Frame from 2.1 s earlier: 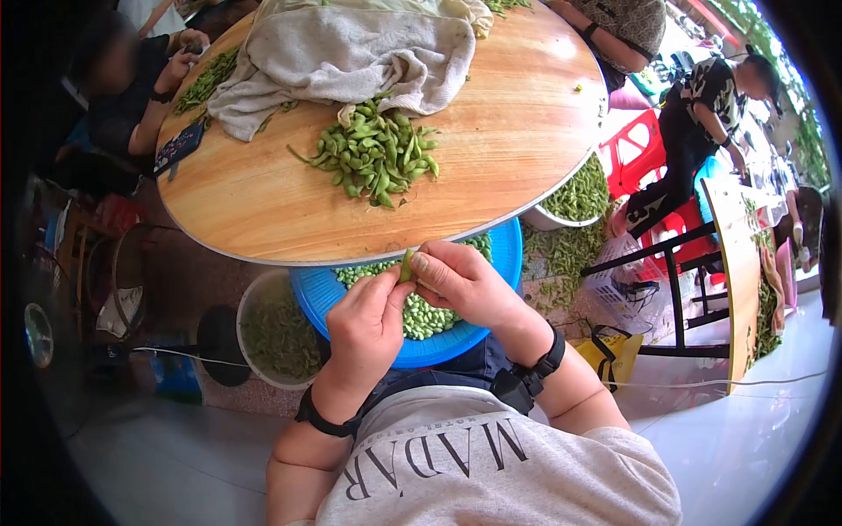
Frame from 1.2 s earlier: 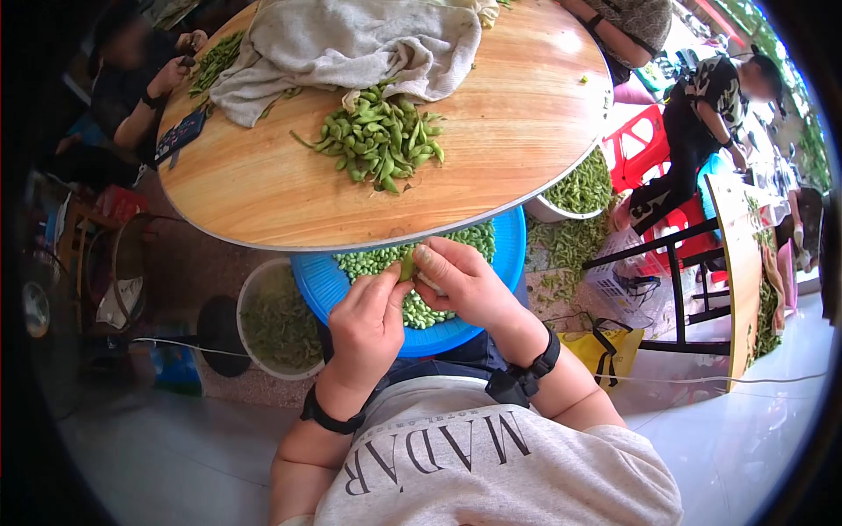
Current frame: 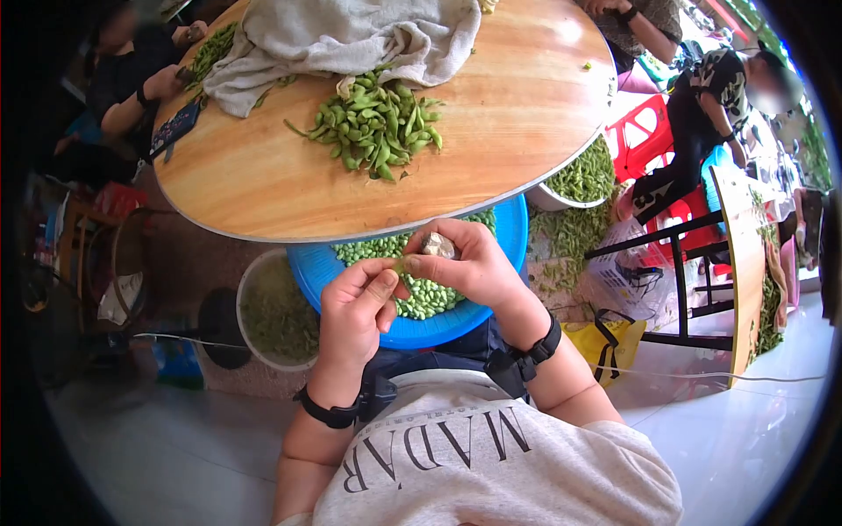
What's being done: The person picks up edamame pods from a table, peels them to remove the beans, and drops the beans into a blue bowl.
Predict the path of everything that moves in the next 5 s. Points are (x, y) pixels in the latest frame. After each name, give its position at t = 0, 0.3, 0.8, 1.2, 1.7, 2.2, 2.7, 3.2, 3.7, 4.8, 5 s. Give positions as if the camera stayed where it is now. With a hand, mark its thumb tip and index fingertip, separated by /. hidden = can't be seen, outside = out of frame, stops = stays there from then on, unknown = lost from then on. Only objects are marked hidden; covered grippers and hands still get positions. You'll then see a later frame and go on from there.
green edamame pod: (400, 266) (406, 276) (407, 274) (406, 277) (395, 293) hidden hidden hidden hidden hidden hidden
green edamame pod: hidden hidden hidden (436, 137) (436, 137) (436, 137) (443, 134) (414, 205) (386, 253) (384, 268) (403, 269)
left hand: (392, 270)/(402, 265) (397, 282)/(403, 279) (402, 288)/(401, 286) (400, 289)/(400, 289) (388, 287)/(392, 293) (386, 292)/(387, 294) (314, 286)/(310, 276) (414, 211)/(419, 197) (390, 268)/(382, 257) (376, 258)/(385, 264) (389, 268)/(395, 279)
right hand: (412, 262)/(411, 251) (420, 277)/(410, 259) (414, 282)/(414, 288) (414, 285)/(417, 291) (398, 297)/(405, 279) (413, 284)/(415, 273) (447, 141)/(464, 138) (426, 217)/(419, 222) (398, 236)/(401, 268) (391, 277)/(400, 280) (415, 266)/(415, 268)

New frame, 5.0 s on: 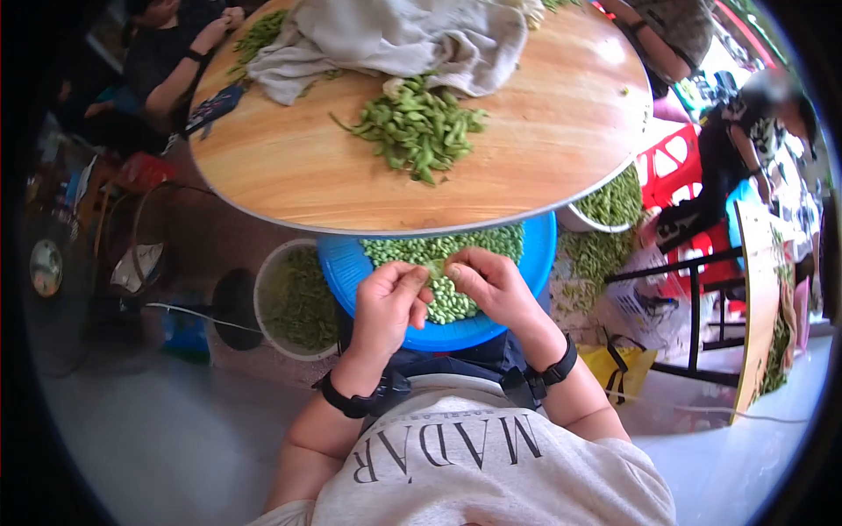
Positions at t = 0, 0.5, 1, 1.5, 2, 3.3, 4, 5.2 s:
green edamame pod: hidden hidden hidden (492, 108) (435, 219) (428, 267) (437, 283) hidden
left hand: (422, 268)/(427, 279) (437, 278)/(434, 286) (343, 282)/(339, 286) (354, 269)/(356, 261) (432, 229)/(431, 223) (430, 276)/(429, 274) (420, 280)/(427, 287) (326, 264)/(324, 248)
right hand: (448, 269)/(447, 271) (453, 287)/(457, 271) (489, 256)/(492, 244) (503, 118)/(501, 116) (477, 212)/(458, 234) (435, 256)/(437, 275) (438, 296)/(444, 279) (500, 129)/(500, 121)

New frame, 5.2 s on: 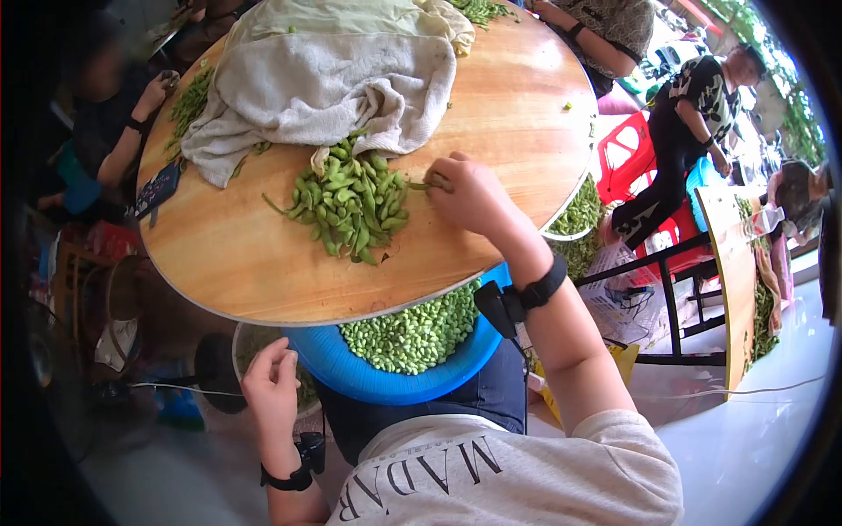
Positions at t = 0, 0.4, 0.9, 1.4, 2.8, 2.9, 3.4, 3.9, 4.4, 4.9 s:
green edamame pod: (421, 185) (440, 216) (412, 312) (400, 329) hidden hidden (425, 359) (408, 373) (401, 366) hidden
green edamame pod: hidden (432, 196) (432, 196) (432, 196) (432, 196) (432, 196) (432, 196) (432, 196) (432, 196) (420, 249)
left hand: (289, 356)/(284, 339) (417, 261)/(426, 228) (418, 328)/(404, 317) (403, 341)/(394, 335) (429, 329)/(428, 320) (428, 328)/(427, 315) (408, 340)/(405, 360) (401, 366)/(403, 376) (395, 356)/(399, 367) (271, 377)/(265, 364)
right hand: (435, 190)/(434, 180) (460, 225)/(461, 218) (438, 290)/(421, 319) (407, 318)/(410, 342) (448, 345)/(447, 346) (449, 349)/(447, 347) (433, 385)/(446, 373) (424, 376)/(421, 364) (412, 373)/(412, 362) (418, 189)/(424, 179)

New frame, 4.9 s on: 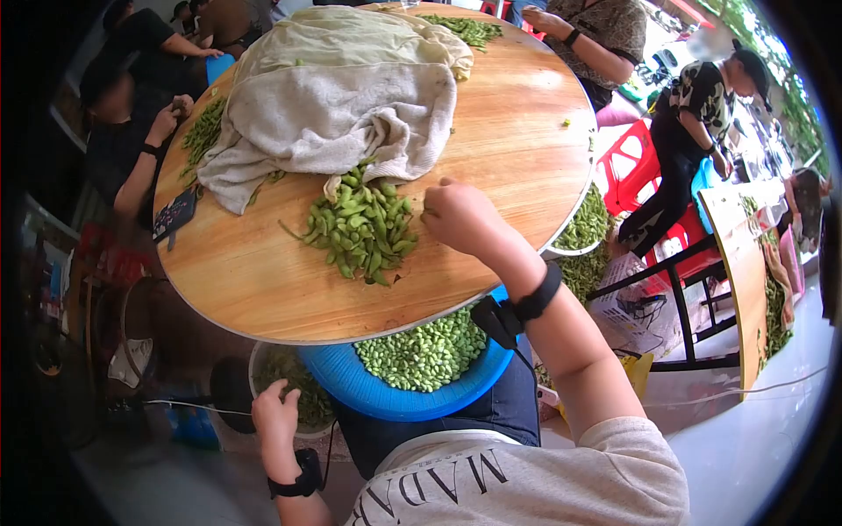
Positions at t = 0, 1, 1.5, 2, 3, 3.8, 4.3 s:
green edamame pod: (429, 270) (411, 368) (406, 362) (386, 363) (407, 384) (329, 387) hidden
left hand: (289, 394)/(282, 382) (403, 390)/(401, 389) (385, 397)/(390, 395) (358, 385)/(373, 393) (401, 386)/(403, 391) (321, 393)/(326, 388) (329, 340)/(326, 331)
right hand: (426, 212)/(431, 203) (404, 364)/(417, 382) (383, 379)/(394, 390) (383, 375)/(389, 391) (436, 367)/(432, 356) (457, 351)/(447, 340) (457, 339)/(467, 335)

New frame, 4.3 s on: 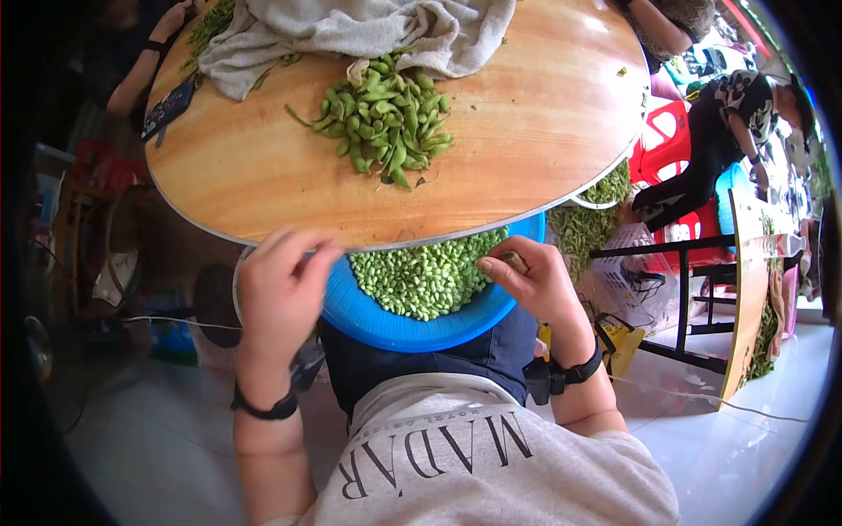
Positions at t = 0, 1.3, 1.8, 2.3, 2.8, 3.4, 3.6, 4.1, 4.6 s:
green edamame pod: hidden (387, 281) (384, 289) (389, 320) (392, 312) hidden hidden hidden hidden
green edamame pod: hidden hidden (382, 173) (382, 173) (382, 173) (388, 165) (393, 174) (403, 248) (390, 296)
left hand: (329, 248)/(327, 235) (383, 288)/(381, 278) (380, 294)/(388, 294) (378, 314)/(390, 311) (383, 327)/(384, 316) (346, 272)/(347, 256) (362, 216)/(367, 200) (403, 264)/(399, 250) (389, 301)/(383, 288)
right hand: (483, 266)/(493, 264) (392, 259)/(387, 294) (385, 287)/(392, 309) (385, 330)/(407, 317) (391, 327)/(386, 319) (398, 187)/(413, 184) (412, 198)/(419, 195) (442, 223)/(421, 256) (396, 273)/(406, 300)

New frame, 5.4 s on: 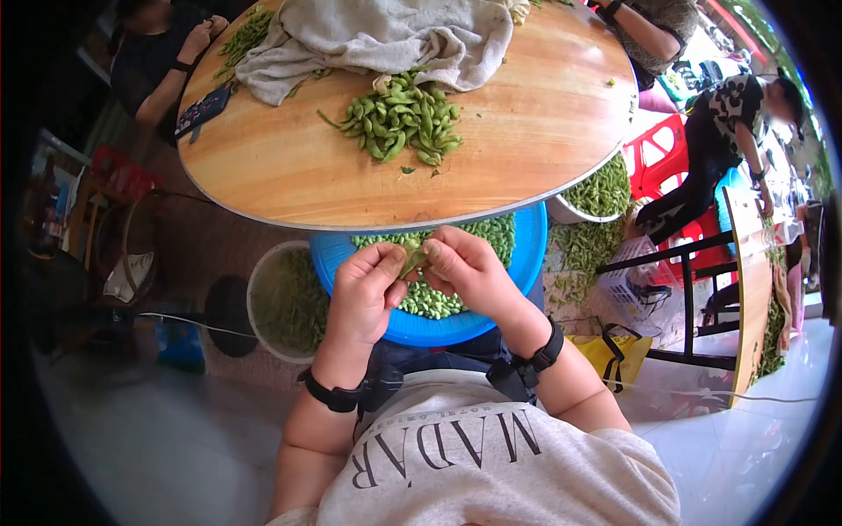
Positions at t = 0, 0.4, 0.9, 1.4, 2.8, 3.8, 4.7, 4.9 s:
green edamame pod: (413, 260) (420, 268) (428, 285) (427, 286) hidden hidden hidden hidden
green edamame pod: hidden hidden hidden hidden (437, 178) (434, 265) stops
left hand: (397, 249)/(406, 257) (413, 276)/(418, 273) (423, 291)/(428, 294) (424, 277)/(427, 285) (427, 205)/(434, 194) (432, 276)/(428, 267) stops
right hand: (428, 250)/(426, 266) (433, 269)/(429, 252) (440, 291)/(434, 276) (429, 295)/(439, 277) (459, 172)/(455, 180) (444, 235)/(434, 271) (436, 245)/(439, 274) (441, 241)/(440, 270)

